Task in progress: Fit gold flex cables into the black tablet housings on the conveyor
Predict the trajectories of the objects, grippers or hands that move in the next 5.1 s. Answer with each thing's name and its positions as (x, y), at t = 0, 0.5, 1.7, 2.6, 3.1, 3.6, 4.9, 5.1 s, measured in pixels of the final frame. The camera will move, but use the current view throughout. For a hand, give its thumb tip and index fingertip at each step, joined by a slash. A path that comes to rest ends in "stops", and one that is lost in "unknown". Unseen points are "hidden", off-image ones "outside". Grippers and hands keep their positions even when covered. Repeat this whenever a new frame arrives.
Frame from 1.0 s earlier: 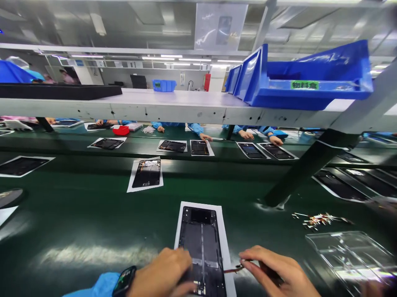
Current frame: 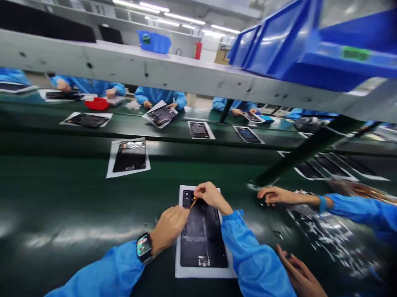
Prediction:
gold flex cable: (193, 204) (187, 205) (186, 205) (188, 205) (188, 204) (188, 204) (186, 207) (186, 209)
left hand: (185, 217)/(186, 218) (186, 219)/(188, 219) (184, 216)/(187, 217) (186, 220)/(189, 218) (187, 221)/(189, 220) (187, 221)/(189, 221) (174, 229)/(182, 215) (175, 233)/(181, 218)
right hand: (194, 194)/(193, 196) (185, 195)/(186, 194) (186, 198)/(189, 192) (187, 197)/(191, 190) (187, 196)/(191, 190) (187, 196)/(191, 190) (188, 212)/(188, 214) (191, 217)/(189, 219)

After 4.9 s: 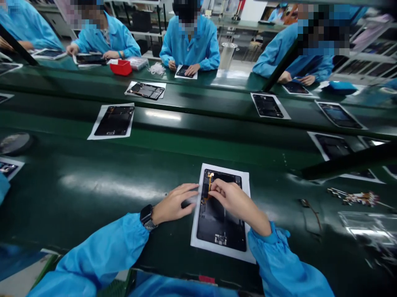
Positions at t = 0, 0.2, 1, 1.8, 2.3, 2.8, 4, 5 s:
black tablet housing on white sheet: (221, 210) (221, 210) (221, 210) (221, 210) (221, 210) (221, 210) (190, 136) (170, 130)
black tablet housing on white sheet: (341, 155) (341, 155) (341, 155) (341, 155) (341, 155) (341, 155) (341, 155) (307, 141)
gold flex cable: (315, 214) (315, 214) (315, 214) (315, 214) (315, 214) (315, 214) hidden (267, 203)
left hand: (194, 204)/(203, 194) (195, 208)/(202, 196) (197, 218)/(204, 209) (198, 217)/(204, 209) (197, 216)/(204, 208) (197, 217)/(204, 209) (198, 112)/(194, 111) (304, 169)/(301, 164)
right hand: (211, 192)/(211, 194) (214, 198)/(211, 198) (207, 199)/(206, 202) (205, 198)/(204, 202) (211, 198)/(209, 201) (210, 197)/(208, 198) (303, 196)/(299, 195) (369, 229)/(354, 232)

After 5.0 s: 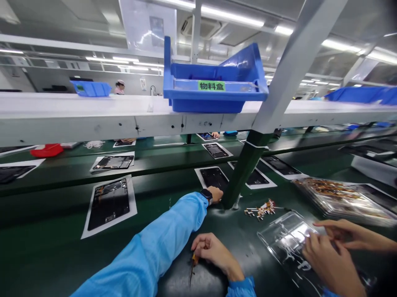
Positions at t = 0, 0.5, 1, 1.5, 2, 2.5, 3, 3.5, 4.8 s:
black tablet housing on white sheet: (215, 178) (194, 194) outside outside stops
gold flex cable: (194, 264) (194, 272) outside outside (132, 292) (136, 293) (132, 293) (132, 296) (134, 296)
left hand: (224, 202)/(222, 198) (187, 217)/(186, 212) outside outside outside outside outside outside outside
right hand: (256, 252)/(255, 260) (192, 266)/(192, 264) outside outside (131, 275)/(131, 279) (139, 270)/(140, 262) (134, 280)/(137, 264) (134, 275)/(136, 259) (134, 278)/(139, 261)

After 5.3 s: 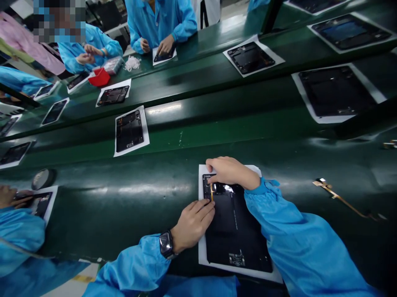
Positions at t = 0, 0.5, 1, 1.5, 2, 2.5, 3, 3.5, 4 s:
gold flex cable: (212, 192) (211, 195) (211, 196) (210, 196) (206, 199) (209, 196) (210, 194) (210, 190) (210, 194)
small orange pressing stick: hidden hidden (219, 198) (228, 216) (212, 214) (213, 212) hidden hidden hidden
left hand: (211, 217)/(216, 211) (210, 214)/(215, 205) (209, 228)/(216, 216) (208, 226)/(214, 214) (201, 216)/(205, 202) (207, 214)/(206, 211) (208, 214)/(206, 214) (206, 212)/(208, 212) (207, 221)/(208, 205)
right hand: (209, 181)/(211, 172) (211, 172)/(209, 168) (215, 192)/(219, 194) (230, 208)/(231, 211) (218, 219)/(213, 214) (219, 216)/(214, 211) (218, 215)/(215, 213) (220, 214)/(216, 214) (214, 218)/(209, 216)

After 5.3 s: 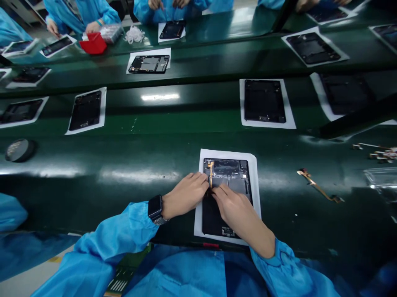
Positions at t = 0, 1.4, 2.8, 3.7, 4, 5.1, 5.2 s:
small orange pressing stick: hidden (205, 194) hidden (236, 175) (218, 195) (213, 192) (216, 194)
left hand: (204, 191)/(206, 191) (199, 192)/(203, 187) (198, 193)/(204, 185) (214, 160)/(215, 152) (214, 158)/(214, 152) stops
right hand: (218, 194)/(213, 194) (209, 200)/(205, 194) (208, 196)/(205, 193) (244, 172)/(238, 172) (220, 198)/(215, 194) (218, 191)/(218, 188) (221, 189)/(220, 190)

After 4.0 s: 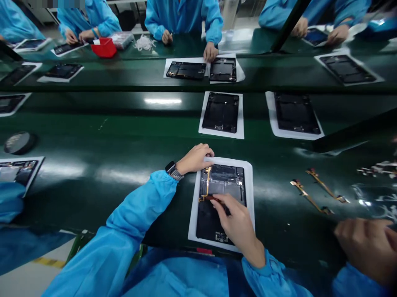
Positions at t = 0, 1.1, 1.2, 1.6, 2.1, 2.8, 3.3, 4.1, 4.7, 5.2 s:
black tablet housing on white sheet: (221, 112) (221, 112) (221, 112) (221, 112) (221, 112) (221, 112) (221, 112) (221, 112) (221, 112) (172, 109)
left hand: (213, 163)/(213, 157) (213, 163)/(213, 160) (213, 162)/(213, 160) (214, 162)/(213, 160) (214, 162)/(213, 160) (213, 162)/(212, 160) (213, 162)/(213, 159) (212, 161)/(212, 160) (165, 124)/(165, 123) (158, 123)/(153, 121)
right hand: (216, 202)/(211, 198) (215, 195)/(215, 192) (218, 194)/(217, 194) (202, 195)/(207, 201) (203, 195)/(206, 201) (202, 194)/(207, 197) (202, 193)/(207, 197) (205, 196)/(207, 199) stops

